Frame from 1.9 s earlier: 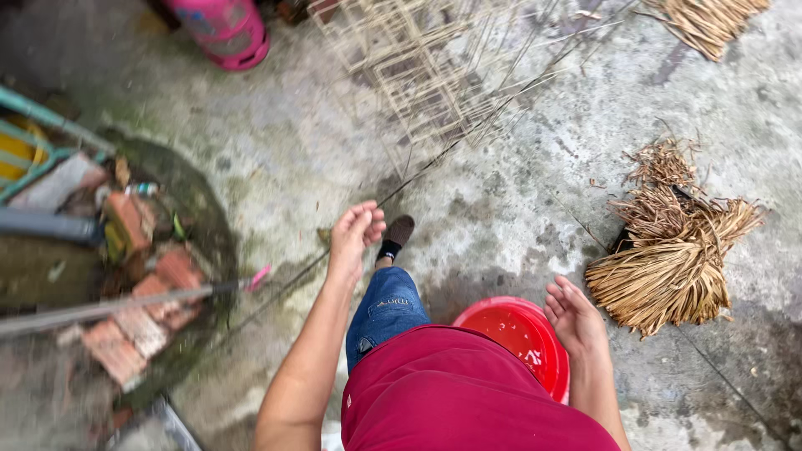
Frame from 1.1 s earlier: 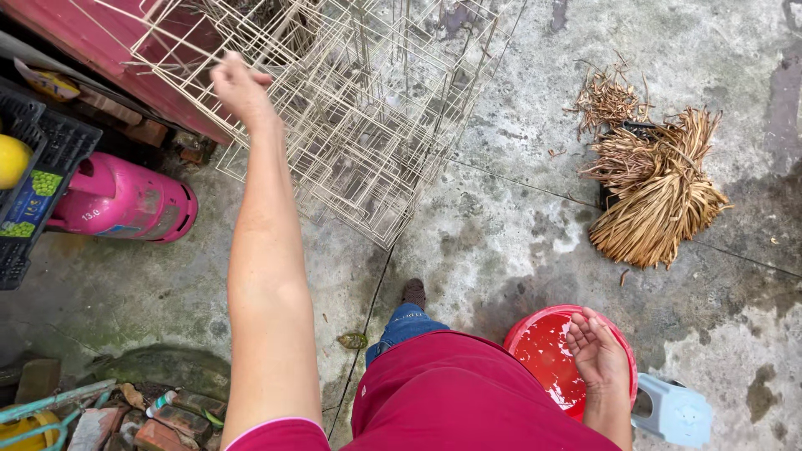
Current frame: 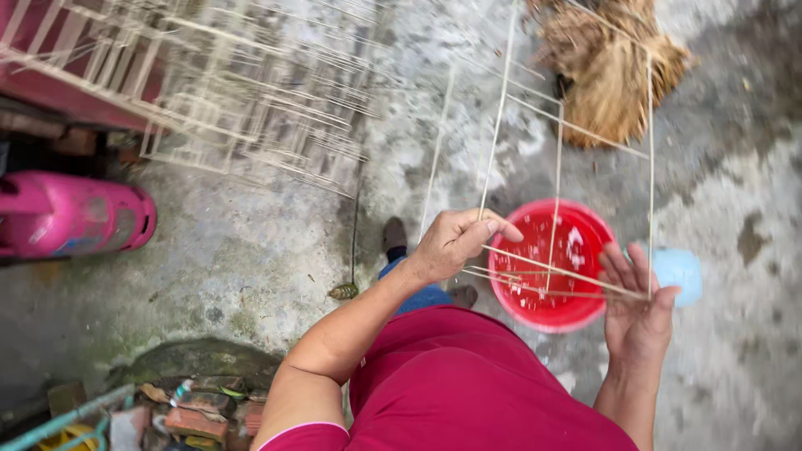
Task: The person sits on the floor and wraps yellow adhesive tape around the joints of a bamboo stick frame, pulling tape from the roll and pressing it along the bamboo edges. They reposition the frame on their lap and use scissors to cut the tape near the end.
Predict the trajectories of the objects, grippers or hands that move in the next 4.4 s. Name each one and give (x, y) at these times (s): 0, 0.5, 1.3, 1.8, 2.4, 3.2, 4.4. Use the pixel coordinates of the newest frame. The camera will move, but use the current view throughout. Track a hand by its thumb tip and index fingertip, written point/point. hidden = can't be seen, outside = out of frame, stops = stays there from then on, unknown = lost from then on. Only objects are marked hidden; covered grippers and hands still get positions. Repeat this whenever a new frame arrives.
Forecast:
box-shaped thin stick frame: (551, 157) (655, 274) outside outside outside outside outside
left hand: (490, 222)/(509, 236) (545, 217)/(550, 227) (589, 375)/(592, 375) outside outside outside outside
right hand: (677, 289)/(634, 250) (621, 377)/(629, 361) outside outside outside outside outside

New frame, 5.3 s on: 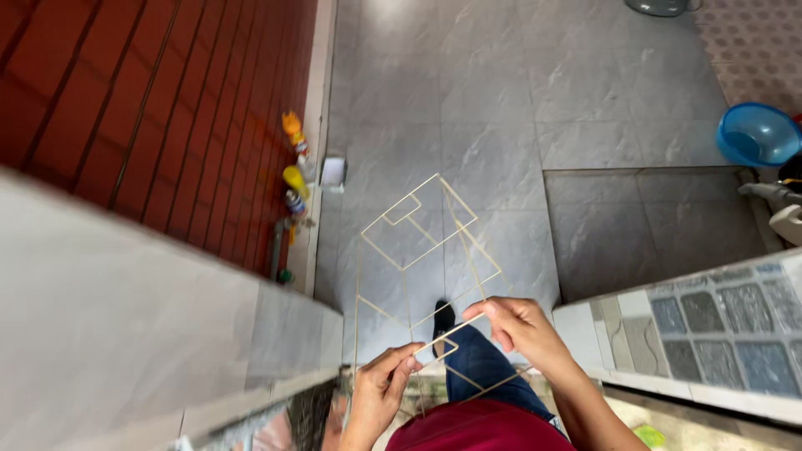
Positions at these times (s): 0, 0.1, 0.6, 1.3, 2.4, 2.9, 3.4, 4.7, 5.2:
box-shaped thin stick frame: (426, 288) (424, 256) (418, 126) outside outside outside outside outside outside
left hand: (411, 360)/(418, 346) (407, 321)/(414, 312) (398, 196)/(404, 195) (369, 21)/(375, 27) outside outside outside outside outside
right hand: (488, 306)/(468, 316) (474, 272)/(457, 287) (462, 123)/(452, 146) (424, 6)/(417, 20) outside outside outside outside outside

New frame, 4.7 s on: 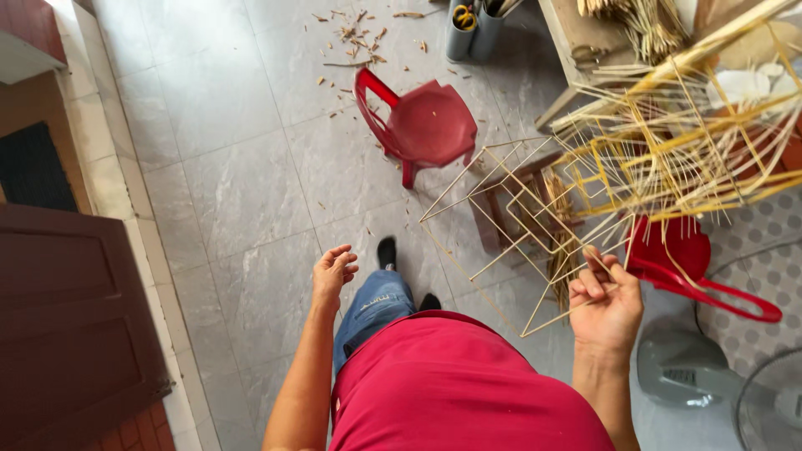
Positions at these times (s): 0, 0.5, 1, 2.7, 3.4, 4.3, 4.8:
box-shaped thin stick frame: (520, 232) (520, 156) (551, 110) (564, 59) (496, 32) (493, 71) (495, 94)
dark red plastic chair: (420, 125) (420, 125) (416, 133) (379, 123) (453, 65) hidden hidden
left hand: (351, 240)/(354, 233) (382, 108)/(365, 114) (397, 77)/(387, 86) (343, 130)/(290, 123) (451, 21)/(451, 15) (461, 38)/(458, 39) (472, 37)/(471, 37)
right hand: (618, 266)/(612, 262) (610, 187)/(602, 183) (645, 142)/(637, 136) (672, 52)/(664, 50) (547, 40)/(539, 40) (525, 92)/(520, 81) (523, 116)/(519, 110)

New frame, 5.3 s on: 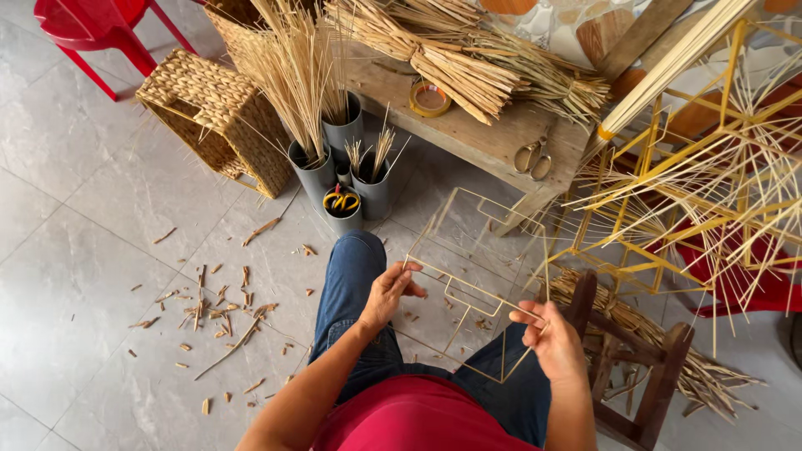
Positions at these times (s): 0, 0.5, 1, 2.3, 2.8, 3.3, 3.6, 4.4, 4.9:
box-shaped thin stick frame: (474, 282) (444, 276) (426, 276) (426, 275) (436, 247) (423, 232) (323, 215) (271, 243) (231, 250)
small brown wooden stool: (623, 361) (624, 354) (623, 350) (602, 395) (635, 377) (653, 347) (627, 335) (472, 300) (437, 289)
left hand: (417, 261)/(431, 256) (394, 262)/(409, 251) (371, 247)/(388, 235) (375, 246)/(393, 236) (382, 216)/(406, 196) (318, 218)/(343, 190) (199, 250)/(218, 217) (143, 318)/(160, 285) (133, 336)/(146, 300)
right hand: (551, 306)/(527, 304) (562, 359)/(579, 371) (539, 393)/(570, 376) (597, 382)/(624, 380) (649, 368)/(671, 366) (715, 364)/(728, 353) (725, 363)/(735, 345) (544, 252)/(541, 246) (496, 248)/(485, 252)

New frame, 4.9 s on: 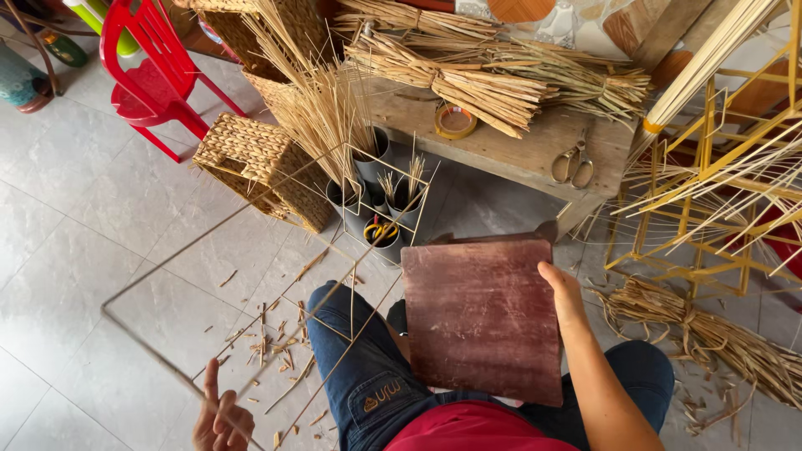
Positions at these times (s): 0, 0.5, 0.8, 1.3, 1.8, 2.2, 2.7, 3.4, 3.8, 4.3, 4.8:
box-shaped thin stick frame: (282, 294) (294, 294) (313, 290) (322, 294) (314, 307) (352, 300) (428, 300) (559, 285) (541, 278) (530, 283) (518, 293)
small brown wooden stool: (484, 316) (492, 317) (503, 315) (483, 307) (484, 287) (499, 298) (493, 295) stops
left hand: (206, 384)/(214, 350) (223, 376)/(233, 347) (239, 371)/(249, 344) (249, 369)/(260, 343) (240, 381)/(250, 352) (251, 364)/(263, 337) (304, 304)/(322, 286) (432, 246)/(440, 222) (414, 251)/(434, 233) (404, 273)/(427, 266) (400, 290)/(421, 296)
right hand: (543, 265)/(532, 269) (554, 266)/(536, 268) (553, 260)/(552, 274) (520, 271)/(521, 269) (458, 305)/(462, 265) (462, 360)/(460, 314) (600, 266)/(557, 253) (735, 349)/(718, 331) (706, 331)/(690, 312) (658, 347)/(650, 331) (671, 336)/(692, 325)

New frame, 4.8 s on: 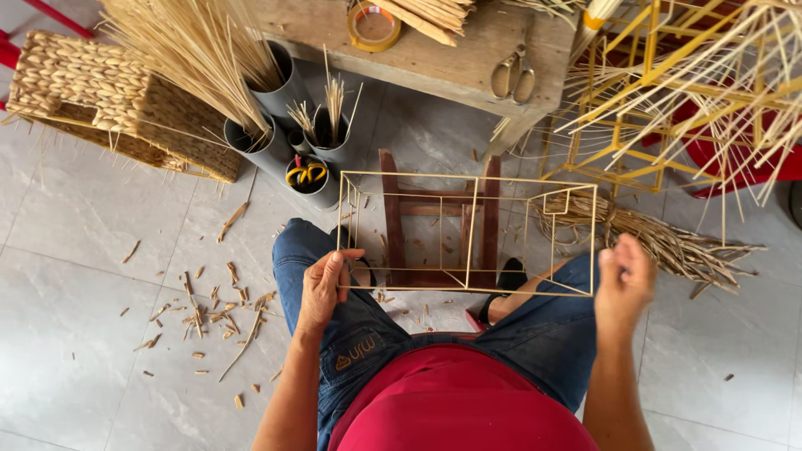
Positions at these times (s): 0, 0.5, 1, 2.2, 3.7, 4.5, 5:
box-shaped thin stick frame: (466, 233) (476, 231) (448, 227) (471, 230) stops
roll of yellow tape: (373, 26) (373, 26) (373, 26) (591, 206) (470, 260) (519, 263) (499, 289)
left hand: (339, 249)/(363, 250) (352, 258)/(377, 265) (358, 266)/(385, 271) (347, 240)/(376, 241) (468, 293)/(463, 269) (438, 254)/(445, 229) (455, 254)/(452, 252)
right hand: (608, 251)/(626, 238) (414, 117)/(412, 97) (378, 79)/(371, 32) (632, 207)/(616, 198) (500, 324)/(501, 274) (546, 311)/(537, 278) (523, 334)/(521, 301)

